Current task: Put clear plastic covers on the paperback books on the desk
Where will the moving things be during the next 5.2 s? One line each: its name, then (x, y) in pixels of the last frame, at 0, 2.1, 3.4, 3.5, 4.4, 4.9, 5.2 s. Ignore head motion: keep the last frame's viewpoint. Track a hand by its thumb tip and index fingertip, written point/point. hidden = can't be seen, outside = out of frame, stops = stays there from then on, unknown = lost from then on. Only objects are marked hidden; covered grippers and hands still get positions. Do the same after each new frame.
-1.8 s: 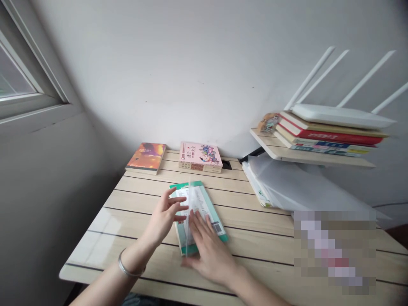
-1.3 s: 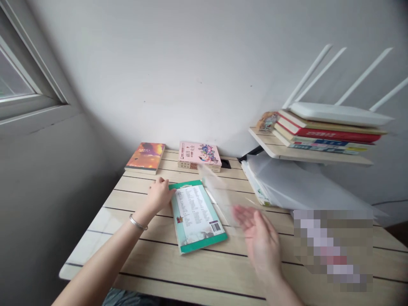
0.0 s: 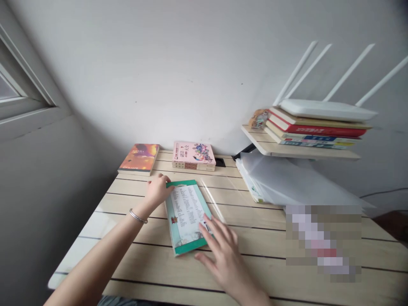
green paperback book: (191, 215) (197, 231) (194, 230) (194, 232) (192, 239) (193, 238) (193, 234)
clear plastic book cover: (212, 204) hidden (190, 184) (183, 188) (186, 190) (185, 188) (184, 185)
left hand: (172, 186)/(170, 183) (158, 249)/(157, 239) (168, 182)/(163, 180) (168, 185)/(163, 180) (169, 184)/(164, 180) (170, 186)/(166, 180) (171, 190)/(167, 178)
right hand: (200, 252)/(198, 224) (222, 186)/(220, 194) (219, 191)/(215, 195) (218, 198)/(216, 203) (203, 199)/(204, 206) (203, 200)/(208, 207) (203, 195)/(210, 203)

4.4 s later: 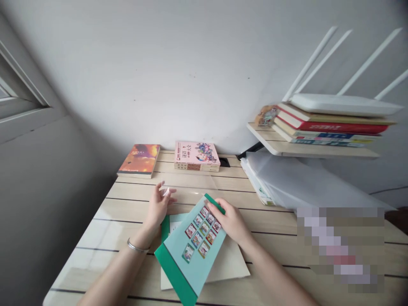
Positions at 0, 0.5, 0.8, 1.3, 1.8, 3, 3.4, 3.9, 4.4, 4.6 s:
green paperback book: (199, 248) (199, 246) (199, 241) (199, 243) (201, 241) stops
left hand: (172, 188)/(166, 183) (174, 191)/(169, 183) (175, 195)/(170, 182) (179, 197)/(184, 193) (204, 233)/(197, 212) (201, 202)/(194, 197) (201, 204)/(194, 196) (200, 205)/(192, 199) (200, 203)/(190, 192) (200, 200)/(190, 190)
right hand: (209, 204)/(210, 211) (208, 204)/(214, 211) (208, 199)/(216, 207) (208, 205)/(216, 212) (209, 202)/(217, 209) (205, 221)/(199, 210) (206, 223)/(199, 210) (206, 223)/(199, 210) (205, 222)/(199, 209) (205, 218)/(199, 206)

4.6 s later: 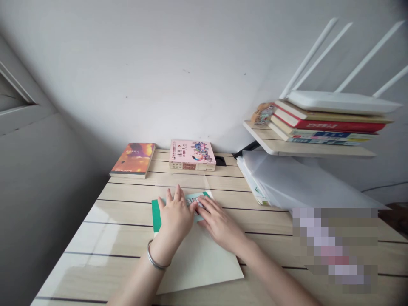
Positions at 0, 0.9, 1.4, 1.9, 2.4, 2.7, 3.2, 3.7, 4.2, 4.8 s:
green paperback book: (194, 241) (196, 235) (197, 229) (196, 230) (197, 234) (198, 235) (196, 232) (196, 228) (195, 225) (195, 222)
clear plastic book cover: (182, 187) (184, 185) (188, 184) stops
left hand: (194, 201)/(184, 190) (191, 201)/(184, 191) (182, 196)/(184, 193) (161, 195)/(162, 194) (166, 201)/(162, 194) (166, 200)/(163, 196) (168, 199)/(163, 198) (171, 200)/(164, 199) (167, 196)/(163, 199) (173, 208)/(164, 195)
right hand: (200, 220)/(193, 207) (206, 187)/(211, 186) (206, 189)/(212, 186) (207, 190)/(214, 185) (208, 195)/(215, 190) (209, 196)/(216, 190) (207, 199)/(215, 190) (209, 198)/(216, 191) stops

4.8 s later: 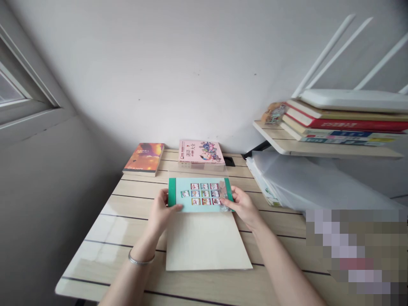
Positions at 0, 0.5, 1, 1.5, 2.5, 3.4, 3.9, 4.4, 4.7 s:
green paperback book: (205, 219) (204, 218) (203, 217) (203, 214) (203, 214) (203, 213) stops
left hand: (182, 204)/(174, 192) (179, 198)/(173, 191) (183, 206)/(172, 189) (182, 199)/(173, 192) (180, 200)/(172, 193) (176, 204)/(171, 190) (176, 200)/(171, 191) (177, 198)/(170, 193) (178, 195)/(171, 191)

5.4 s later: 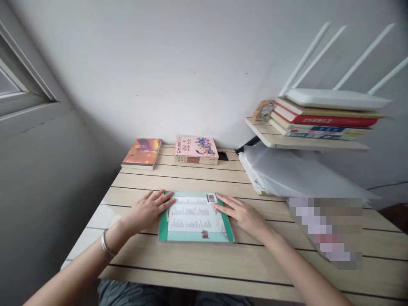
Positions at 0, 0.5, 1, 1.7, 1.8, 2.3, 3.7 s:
green paperback book: (195, 217) (195, 217) (192, 216) (191, 228) (190, 237) (206, 180) (192, 203)
clear plastic book cover: (195, 218) (195, 219) (192, 219) (191, 232) (191, 241) (206, 183) (192, 203)
left hand: (156, 207)/(175, 202) (196, 225)/(195, 201) (179, 200)/(179, 193) (194, 205)/(190, 197) (193, 204)/(196, 193) (176, 175)/(179, 183) (176, 190)/(171, 179)
right hand: (239, 209)/(215, 204) (203, 222)/(194, 203) (199, 251)/(188, 222) (202, 257)/(188, 240) (204, 261)/(190, 243) (218, 188)/(217, 181) (201, 191)/(208, 195)

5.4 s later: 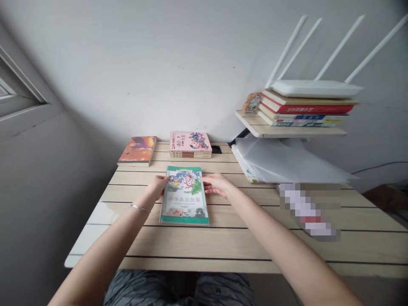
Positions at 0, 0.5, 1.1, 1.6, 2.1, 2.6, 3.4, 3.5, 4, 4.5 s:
green paperback book: (185, 195) (188, 192) (189, 184) (189, 186) (185, 187) (184, 194) (181, 186) stops
clear plastic book cover: (185, 195) (188, 192) (189, 184) (189, 186) (186, 187) (199, 213) (193, 203) stops
left hand: (171, 175)/(172, 177) (174, 172)/(174, 174) (174, 169)/(173, 170) (173, 177)/(172, 168) (202, 212)/(202, 192) (160, 171)/(159, 167) (183, 223)/(193, 210) (183, 223)/(193, 210) (191, 210)/(202, 201) (191, 211)/(201, 201)

